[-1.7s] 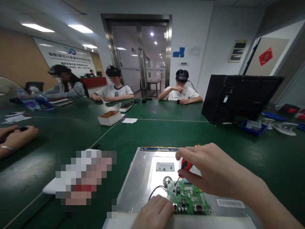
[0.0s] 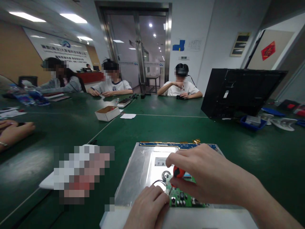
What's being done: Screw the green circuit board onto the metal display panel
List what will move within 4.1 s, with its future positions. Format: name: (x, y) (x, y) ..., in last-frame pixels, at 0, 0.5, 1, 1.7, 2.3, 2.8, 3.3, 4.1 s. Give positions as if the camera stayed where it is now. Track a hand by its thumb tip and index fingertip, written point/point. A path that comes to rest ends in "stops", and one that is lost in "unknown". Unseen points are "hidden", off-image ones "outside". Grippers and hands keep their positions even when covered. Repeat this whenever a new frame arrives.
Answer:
red and black screwdriver: (178, 173) (178, 175) (177, 178) (173, 185) (173, 185) (173, 188) stops
right hand: (177, 180)/(174, 175) (175, 180)/(176, 178) (176, 184)/(177, 181) (173, 192)/(174, 191) (172, 192)/(173, 190) (177, 198)/(175, 195) (173, 196)/(174, 190) (177, 192)/(172, 192)

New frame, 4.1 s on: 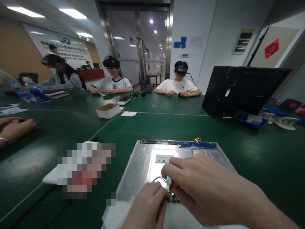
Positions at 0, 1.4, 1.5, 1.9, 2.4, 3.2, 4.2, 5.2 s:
right hand: (178, 189)/(174, 189) (174, 197)/(169, 187) (178, 198)/(170, 188) (172, 193)/(171, 187) (174, 191)/(170, 186) (176, 194)/(175, 187) (171, 193)/(175, 189) (177, 191)/(175, 190)

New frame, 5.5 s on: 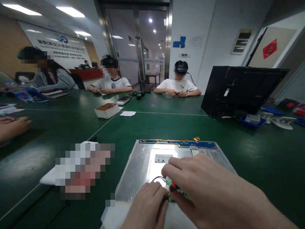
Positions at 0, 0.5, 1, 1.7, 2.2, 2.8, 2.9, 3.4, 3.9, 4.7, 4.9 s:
red and black screwdriver: (173, 188) (174, 188) (174, 185) (176, 183) (176, 183) (176, 181) (173, 186) (170, 191) (173, 183) (174, 187) (174, 182)
right hand: (176, 195)/(173, 189) (176, 195)/(174, 189) (177, 194)/(173, 187) (176, 192)/(176, 188) (174, 189)/(175, 186) (170, 190)/(172, 183) (172, 194)/(171, 186) (172, 197)/(171, 195) (170, 187)/(173, 186) (179, 192)/(175, 189) (176, 187)/(172, 185)

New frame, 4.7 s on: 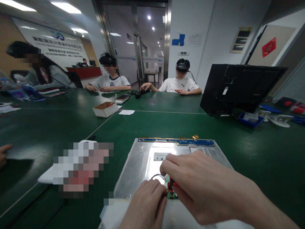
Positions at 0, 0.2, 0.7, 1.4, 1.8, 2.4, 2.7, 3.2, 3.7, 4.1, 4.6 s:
right hand: (177, 188)/(173, 186) (174, 184)/(170, 182) (171, 184)/(169, 181) (172, 192)/(171, 187) (170, 190)/(171, 185) (174, 197)/(171, 191) (170, 187)/(171, 185) (169, 191)/(169, 187) (172, 193)/(172, 193) (167, 187)/(172, 188) (166, 190)/(170, 187)

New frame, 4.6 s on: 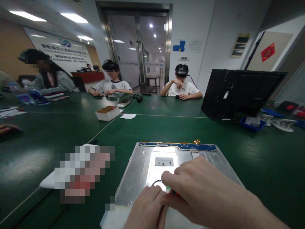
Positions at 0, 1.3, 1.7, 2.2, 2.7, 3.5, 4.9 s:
red and black screwdriver: (173, 192) (173, 189) (175, 187) (173, 186) (174, 189) (174, 185) (173, 185)
right hand: (168, 197)/(172, 194) (174, 194)/(172, 192) (170, 189)/(172, 189) (167, 189)/(172, 189) (172, 192)/(172, 191) (166, 193)/(171, 186) (169, 193)/(169, 186)

